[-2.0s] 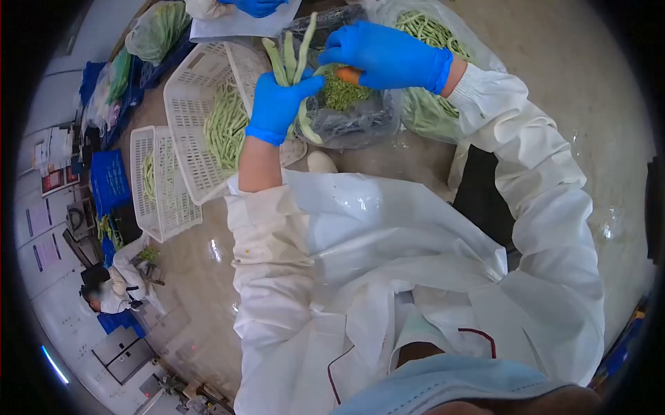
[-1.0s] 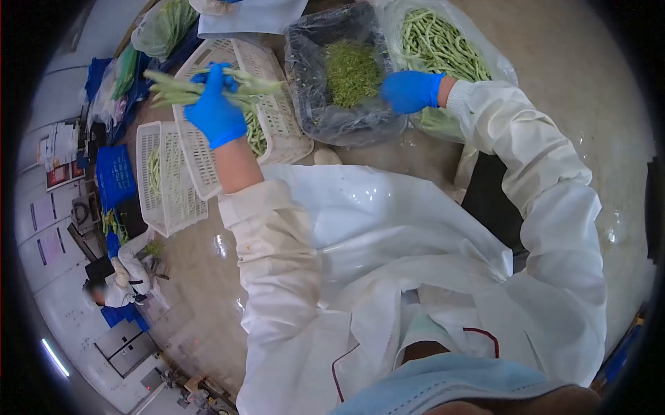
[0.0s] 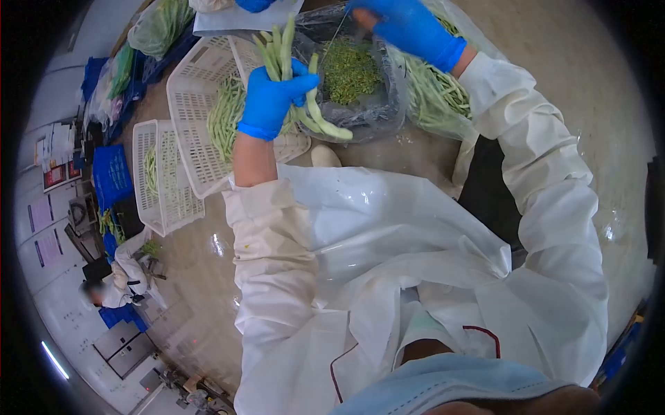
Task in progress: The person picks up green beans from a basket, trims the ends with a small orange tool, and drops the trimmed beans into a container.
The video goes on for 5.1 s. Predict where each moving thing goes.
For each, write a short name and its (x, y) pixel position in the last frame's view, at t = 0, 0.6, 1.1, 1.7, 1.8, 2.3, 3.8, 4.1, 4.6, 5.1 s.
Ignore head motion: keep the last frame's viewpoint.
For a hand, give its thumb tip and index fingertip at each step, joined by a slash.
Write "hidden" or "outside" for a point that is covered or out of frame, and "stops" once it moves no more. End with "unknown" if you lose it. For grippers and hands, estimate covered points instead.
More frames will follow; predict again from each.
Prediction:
small orange trimming tool: (364, 18) (358, 38) (360, 49) (352, 78) (363, 93) (342, 60) (372, 24) (352, 33) (362, 55) (355, 74)
bunch of green beans: (288, 75) (270, 77) (298, 71) (267, 61) (235, 66) (257, 69) (197, 101) (283, 78) (303, 81) (275, 66)
left hand: (314, 78)/(307, 73) (295, 77)/(295, 67) (320, 83)/(314, 75) (272, 46)/(269, 40) (230, 51)/(231, 44) (237, 51)/(249, 41) (221, 99)/(211, 99) (306, 81)/(311, 71) (327, 79)/(324, 71) (273, 49)/(276, 43)
right hand: (361, 21)/(352, 8) (360, 37)/(345, 24) (364, 47)/(352, 42) (360, 82)/(350, 82) (366, 92)/(355, 87) (337, 61)/(322, 58) (374, 18)/(360, 9) (348, 34)/(333, 21) (365, 44)/(347, 41) (355, 76)/(352, 78)

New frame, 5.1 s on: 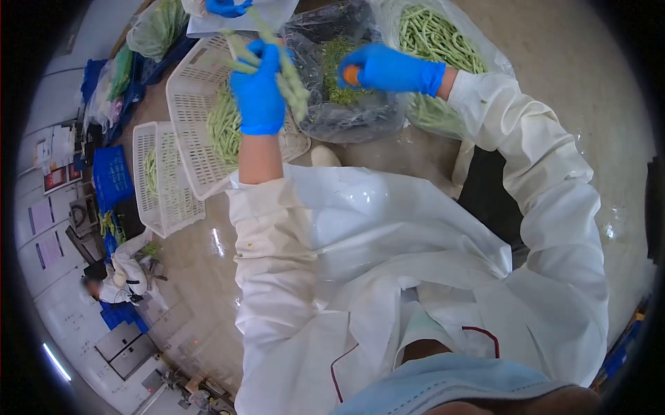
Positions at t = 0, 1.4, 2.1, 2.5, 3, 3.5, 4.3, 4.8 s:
small orange trimming tool: (352, 75) hidden (367, 32) (351, 58) (349, 50) (348, 54) (347, 60) (352, 47)
bunch of green beans: (272, 67) (304, 86) (246, 95) (305, 76) (292, 63) (215, 84) (325, 62) (319, 65)
left hand: (270, 51)/(273, 44) (319, 75)/(311, 71) (263, 76)/(265, 77) (329, 75)/(332, 75) (314, 51)/(315, 48) (181, 81)/(182, 73) (325, 68)/(325, 57) (322, 57)/(321, 54)
right hand: (352, 76)/(349, 78) (351, 63)/(353, 55) (365, 25)/(359, 13) (350, 55)/(322, 43) (352, 54)/(340, 52) (384, 73)/(386, 69) (342, 58)/(333, 51) (349, 51)/(345, 50)

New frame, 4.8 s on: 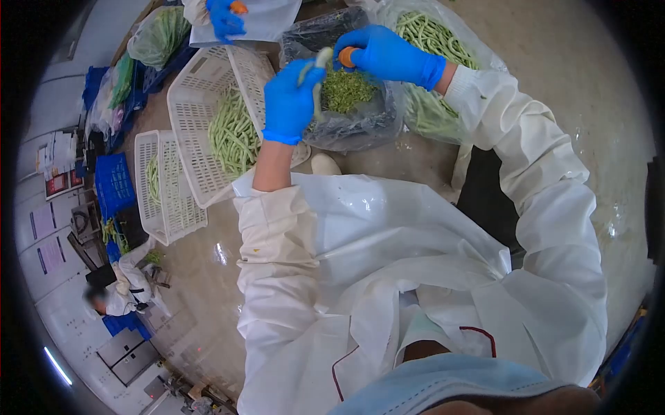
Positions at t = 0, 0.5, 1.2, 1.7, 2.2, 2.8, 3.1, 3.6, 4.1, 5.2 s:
small orange trimming tool: (348, 57) (349, 54) (352, 49) (340, 63) (329, 79) (364, 62) (376, 57) hidden hidden (377, 53)
bunch of green beans: (316, 76) (320, 73) (325, 68) (209, 82) (270, 68) (301, 95) hidden hidden hidden hidden
left hand: (319, 68)/(318, 65) (187, 114)/(184, 115) (329, 79)/(330, 73) (177, 94)/(187, 74) (222, 66)/(238, 45) (299, 91)/(306, 93) (228, 116)/(206, 130) (278, 108)/(254, 104) (296, 105)/(276, 95) (352, 41)/(381, 40)
right hand: (345, 61)/(341, 60) (375, 81)/(362, 70) (347, 51)/(337, 46) (380, 89)/(374, 83) (324, 82)/(313, 81) outside (378, 48)/(369, 41) (454, 89)/(458, 87) (439, 101)/(445, 96) (361, 46)/(366, 65)

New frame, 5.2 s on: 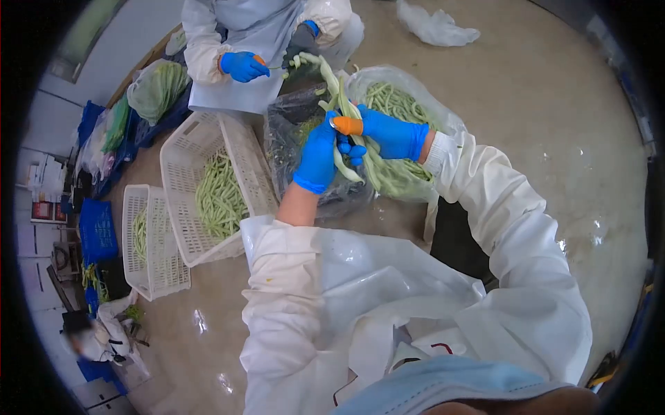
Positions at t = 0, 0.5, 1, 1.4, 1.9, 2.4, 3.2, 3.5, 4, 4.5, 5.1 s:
small orange trimming tool: (347, 126) (349, 114) (349, 131) (347, 136) (351, 133) (347, 132) (342, 131) (337, 135) (339, 138) (337, 133) (335, 126)
bunch of green beans: (342, 112) (345, 138) (299, 134) (301, 136) (315, 132) (240, 136) (256, 126) (298, 128) (294, 133) (184, 161) (301, 137)
left hand: (328, 116)/(351, 114) (356, 134)/(345, 113) (310, 116)/(293, 106) (324, 133)/(308, 117) (325, 149)/(304, 122) (232, 124)/(219, 118) (277, 131)/(259, 113) (314, 139)/(297, 117) (312, 135)/(298, 117) (200, 153)/(187, 152) (307, 152)/(294, 130)
right hand: (336, 120)/(339, 135) (340, 114)/(329, 136) (342, 130)/(345, 130) (346, 135)/(336, 116) (356, 129)/(345, 125) (373, 170)/(372, 169) (338, 132)/(334, 124) (334, 134)/(326, 126) (338, 141)/(337, 146) (358, 145)/(349, 138) (336, 125)/(327, 121)

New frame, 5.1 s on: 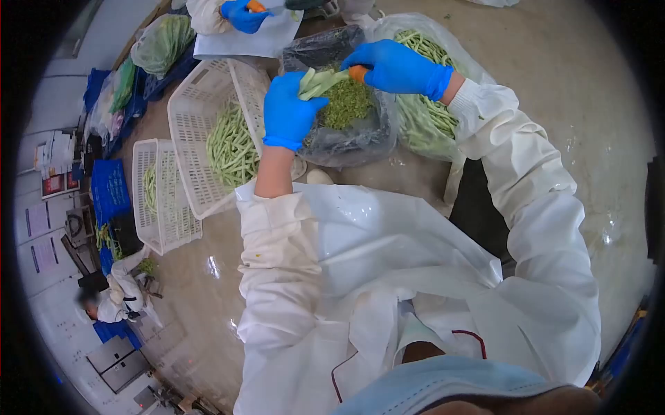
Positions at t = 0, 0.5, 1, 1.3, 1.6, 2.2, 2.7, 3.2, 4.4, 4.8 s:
small orange trimming tool: (357, 73) (359, 62) (378, 137) (360, 97) (341, 99) hidden hidden hidden (345, 73) (348, 70)
bunch of green beans: (317, 84) (327, 81) (236, 101) (235, 104) (265, 98) (295, 99) (191, 127) (264, 105) (303, 91) (310, 85)
left hand: (323, 100)/(309, 76) (339, 102)/(319, 77) (224, 81)/(215, 82) (218, 87)/(220, 85) (250, 73)/(253, 72) (311, 95)/(306, 87) (206, 125)/(195, 128) (274, 78)/(274, 76) (327, 96)/(318, 93) (323, 95)/(311, 82)
right hand: (360, 72)/(349, 67) (358, 58)/(348, 49) (380, 134)/(378, 133) (359, 94)/(342, 83) (337, 100)/(326, 94) (354, 79)/(347, 75) (378, 47)/(372, 40) (377, 186)/(365, 178) (346, 72)/(325, 60) (347, 70)/(336, 64)

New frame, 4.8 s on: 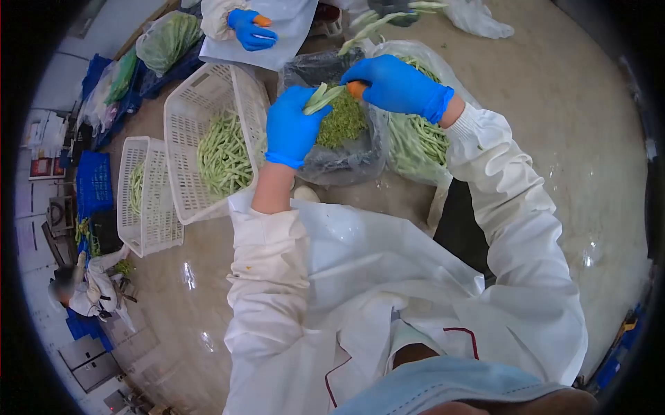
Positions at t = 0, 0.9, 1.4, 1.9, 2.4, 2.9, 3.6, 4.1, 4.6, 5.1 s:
small orange trimming tool: (356, 89) (359, 120) (331, 128) (395, 40) (338, 99) (351, 89) (332, 132) (347, 102) (355, 84) (364, 119)
bunch of green beans: (319, 100) (228, 112) (274, 107) (230, 125) (299, 118) (319, 98) (272, 102) (312, 95) (314, 88) (186, 114)
left hand: (330, 110)/(319, 96) (203, 96)/(204, 89) (271, 83)/(274, 83) (237, 117)/(235, 120) (322, 116)/(322, 115) (335, 103)/(333, 99) (232, 80)/(242, 73) (317, 100)/(317, 89) (317, 92)/(316, 82) (196, 107)/(182, 102)
right hand: (356, 89)/(346, 82) (358, 117)/(347, 108) (328, 129)/(319, 124) (391, 40)/(389, 37) (337, 98)/(322, 83) (351, 89)/(345, 85) (328, 132)/(317, 129) (345, 101)/(337, 93) (353, 86)/(341, 86) (364, 116)/(352, 103)

